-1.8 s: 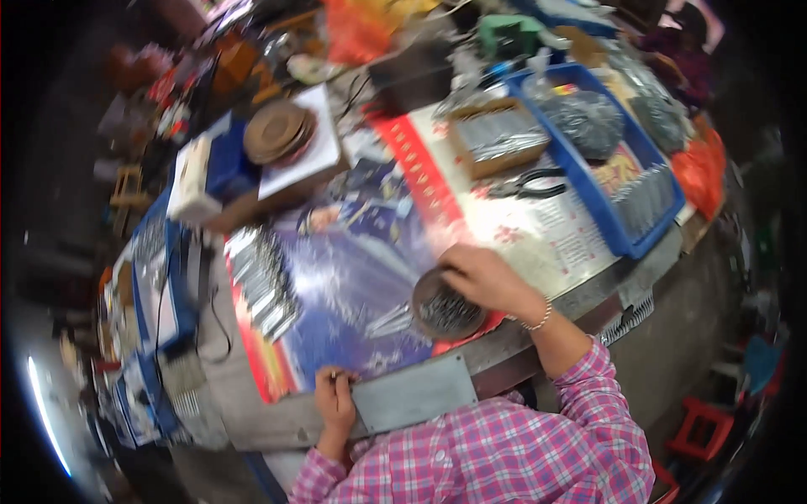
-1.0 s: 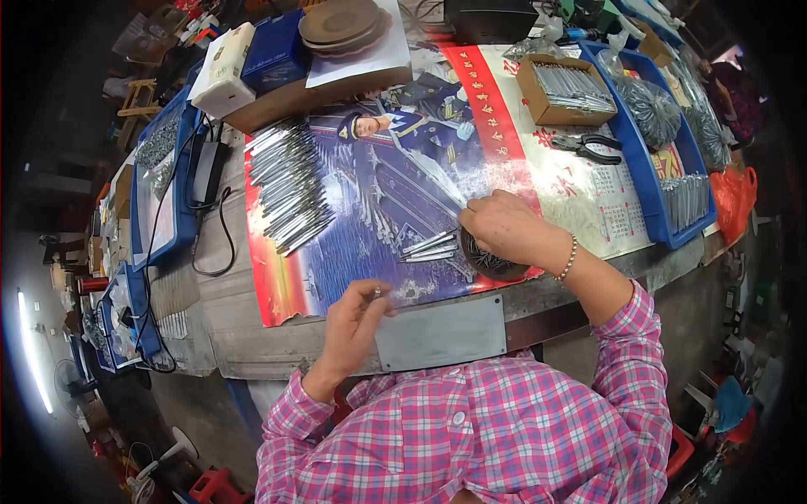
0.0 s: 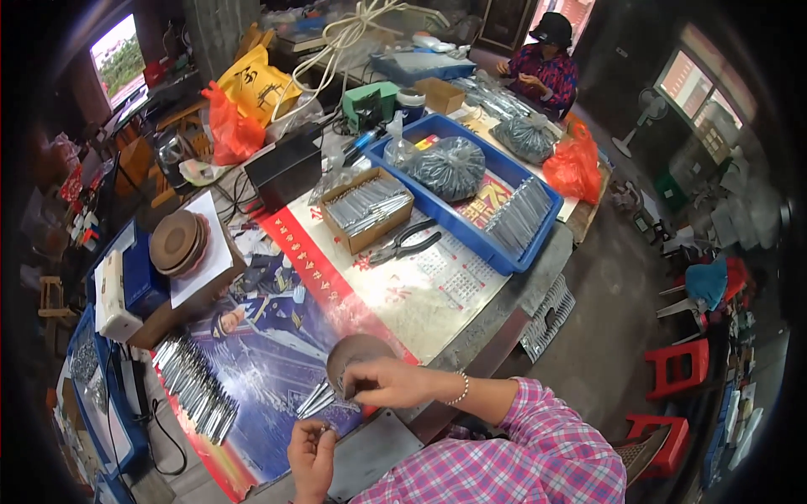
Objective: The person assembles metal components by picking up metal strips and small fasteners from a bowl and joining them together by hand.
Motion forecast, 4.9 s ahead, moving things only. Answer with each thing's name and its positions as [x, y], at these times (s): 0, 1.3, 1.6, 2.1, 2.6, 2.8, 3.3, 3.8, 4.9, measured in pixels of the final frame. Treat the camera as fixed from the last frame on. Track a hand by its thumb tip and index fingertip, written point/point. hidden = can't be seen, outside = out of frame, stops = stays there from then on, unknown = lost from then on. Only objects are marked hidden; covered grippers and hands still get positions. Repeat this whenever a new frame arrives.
slim silver metal strip: [325, 427] [325, 424] [326, 423] [326, 425] [328, 425] [327, 424] [311, 432] [293, 460] hidden
left hand: [329, 433]/[324, 426] [329, 423]/[335, 424] [330, 422]/[339, 427] [330, 423]/[338, 427] [331, 424]/[338, 430] [331, 424]/[339, 428] [315, 432]/[323, 433] [301, 454]/[294, 452] [298, 457]/[291, 450]
right hand: [358, 399]/[351, 393] [340, 426]/[335, 416] [341, 425]/[336, 416] [340, 425]/[339, 419] [341, 427]/[339, 419] [341, 424]/[339, 418] [353, 386]/[352, 379] [375, 299]/[374, 299] [372, 302]/[372, 303]

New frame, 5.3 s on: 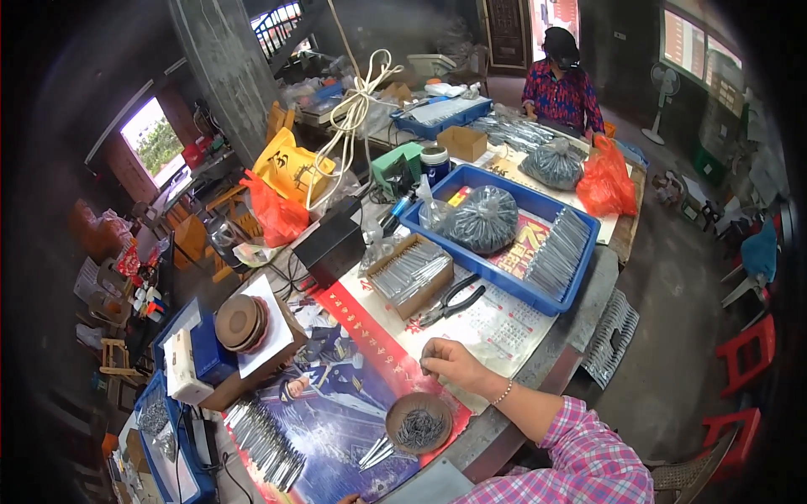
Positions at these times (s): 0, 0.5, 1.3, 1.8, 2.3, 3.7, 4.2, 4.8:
slim silver metal strip: hidden [358, 497] [357, 496] [357, 495] [354, 497] [398, 483] stops
left hand: [361, 500]/[355, 494] [359, 496]/[358, 491] [111, 375]/[108, 356] [363, 491]/[358, 486] [359, 493]/[356, 490] [399, 491]/[401, 482] stops
right hand: [422, 359]/[423, 360] [426, 351]/[426, 352] [442, 335]/[443, 340] [425, 350]/[424, 353] [419, 351]/[420, 353] [397, 468]/[402, 462] [393, 465]/[394, 462] [399, 476]/[402, 470]

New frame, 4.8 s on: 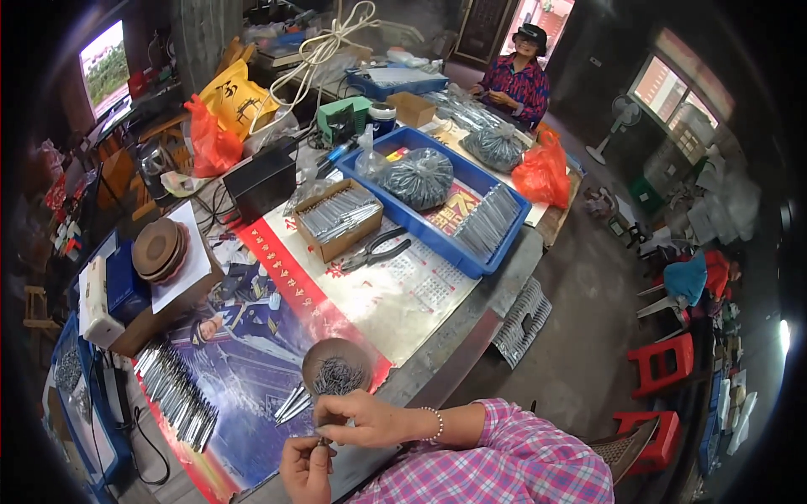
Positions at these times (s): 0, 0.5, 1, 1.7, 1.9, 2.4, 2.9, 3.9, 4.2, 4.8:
slim silver metal strip: [323, 441] [327, 440] [328, 440] [322, 444] [305, 445] [182, 409] hidden hidden hidden hidden
left hand: [320, 448]/[325, 441] [325, 446]/[327, 439] [325, 445]/[327, 439] [318, 451]/[323, 445] [305, 454]/[305, 447] [182, 416]/[178, 412] [173, 405]/[172, 401] [275, 467]/[272, 461] [271, 450]/[266, 439] [288, 401]/[289, 391]
right hand: [325, 432]/[327, 426] [327, 430]/[326, 422] [327, 430]/[327, 423] [321, 430]/[323, 426] [338, 400]/[336, 398] [360, 315]/[363, 323] [363, 304]/[365, 311] [346, 339]/[347, 332] [351, 328]/[351, 320] [347, 336]/[348, 326]

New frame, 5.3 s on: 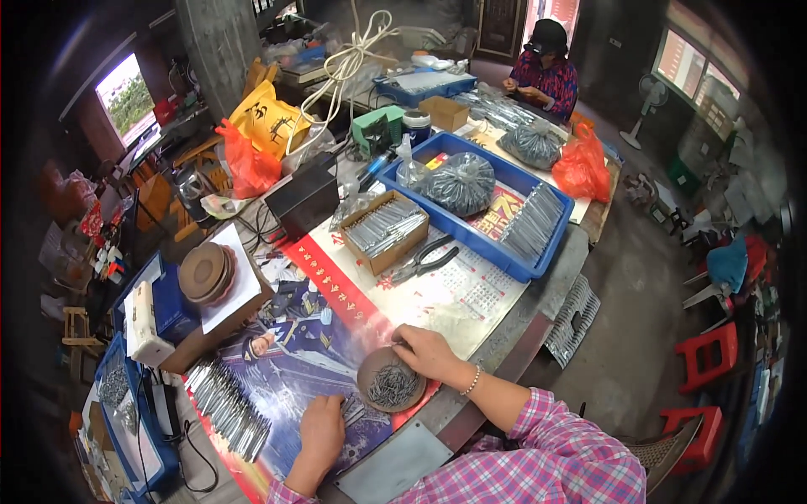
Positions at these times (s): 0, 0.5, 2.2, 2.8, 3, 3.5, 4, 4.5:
slim silver metal strip: hidden hidden [343, 453] [352, 453] [361, 456] [369, 454] [381, 434] [377, 449]
left hand: [337, 412]/[340, 400] [338, 399]/[339, 388] [341, 457]/[336, 451] [351, 458]/[357, 448] [363, 459]/[363, 449] [369, 459]/[369, 452] [382, 446]/[381, 437] [380, 457]/[378, 447]
right hand: [396, 347]/[399, 339] [404, 332]/[407, 326] [382, 361]/[383, 355] [386, 368]/[386, 362] [387, 390]/[382, 379] [383, 422]/[373, 418] [390, 423]/[380, 415] [384, 438]/[377, 430]

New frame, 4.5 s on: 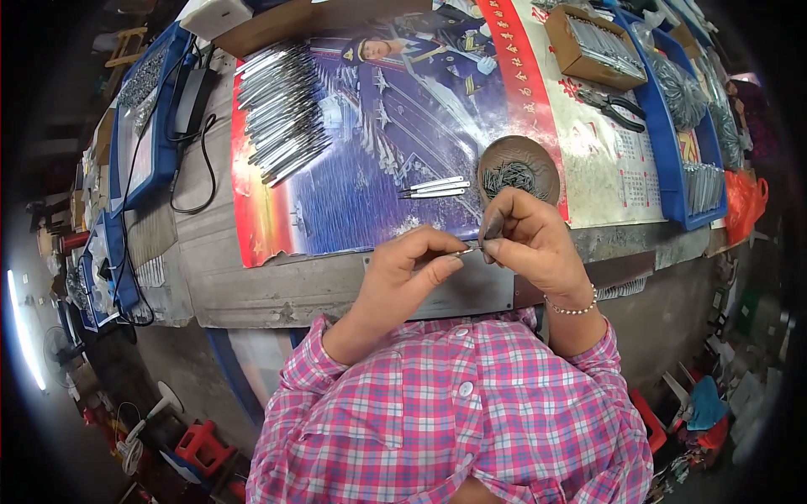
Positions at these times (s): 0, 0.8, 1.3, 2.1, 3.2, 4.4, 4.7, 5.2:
slim silver metal strip: [464, 252] [473, 259] [470, 259] [289, 133] hidden hidden hidden hidden
slim silver metal strip: hidden hidden hidden hidden hidden [415, 206] [428, 237] [421, 234]
left hand: [454, 264]/[459, 249] [463, 270]/[466, 256] [462, 271]/[465, 262] [274, 142]/[272, 135] [367, 206]/[373, 195] [403, 217]/[407, 204] [415, 247]/[414, 239] [417, 242]/[417, 227]
right hand: [491, 247]/[490, 230] [491, 258]/[491, 242] [486, 250]/[493, 242] [473, 254]/[476, 245] [467, 261]/[469, 252] [467, 233]/[463, 218] [462, 221]/[454, 222] [473, 214]/[462, 215]

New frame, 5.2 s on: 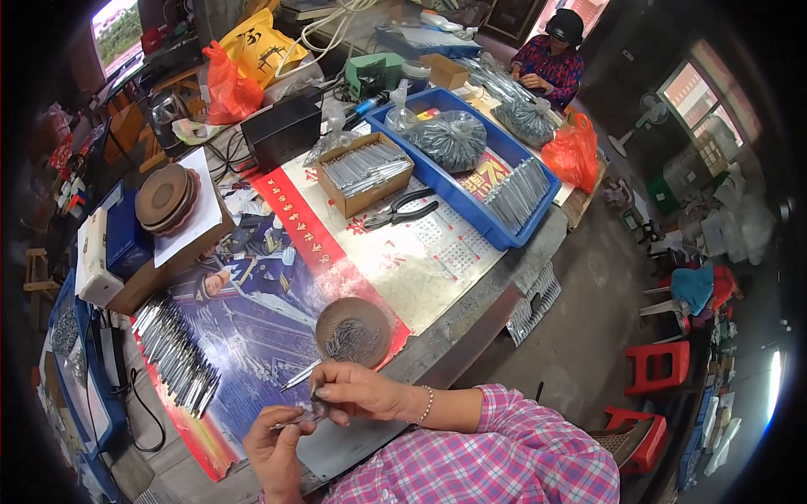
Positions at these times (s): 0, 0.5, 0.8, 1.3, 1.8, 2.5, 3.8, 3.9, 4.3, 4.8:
slim silver metal strip: [298, 420] [282, 424] [274, 426] [285, 426] [288, 434] [282, 439] stops
left hand: [298, 426]/[293, 416] [280, 437]/[278, 431] [283, 428]/[276, 417] [288, 427]/[286, 419] [294, 433]/[291, 428] [287, 438]/[289, 433] stops
right hand: [321, 389]/[318, 392] [374, 340]/[367, 337] [385, 317]/[381, 308] [352, 319]/[351, 314] [357, 328]/[356, 322] [356, 324]/[344, 315] [345, 300]/[348, 300] [346, 301]/[350, 302] [345, 292]/[349, 295] [349, 286]/[352, 291]

